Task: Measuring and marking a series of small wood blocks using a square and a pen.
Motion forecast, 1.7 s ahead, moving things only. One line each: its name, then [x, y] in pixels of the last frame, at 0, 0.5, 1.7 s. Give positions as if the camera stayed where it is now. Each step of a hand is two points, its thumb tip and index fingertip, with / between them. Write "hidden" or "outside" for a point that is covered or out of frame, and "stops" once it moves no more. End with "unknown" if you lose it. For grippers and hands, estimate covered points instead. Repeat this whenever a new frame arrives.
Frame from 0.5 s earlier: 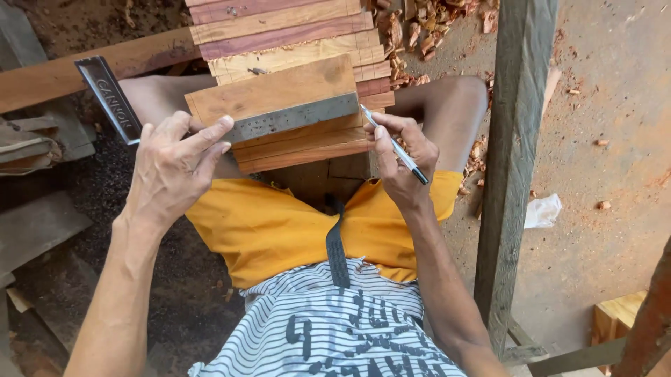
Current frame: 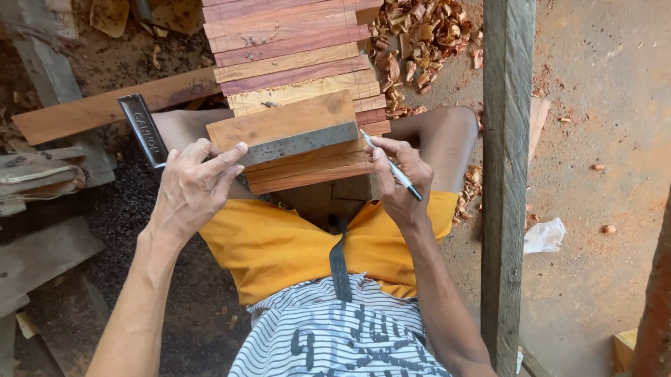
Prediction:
metal try square with black handle: [255, 154] [258, 153] [329, 69]
left hand: [238, 172]/[245, 148] [238, 170]/[243, 146] [350, 178]/[357, 131]
right hand: [378, 151]/[374, 140] [379, 148]/[375, 136] [357, 156]/[354, 164]

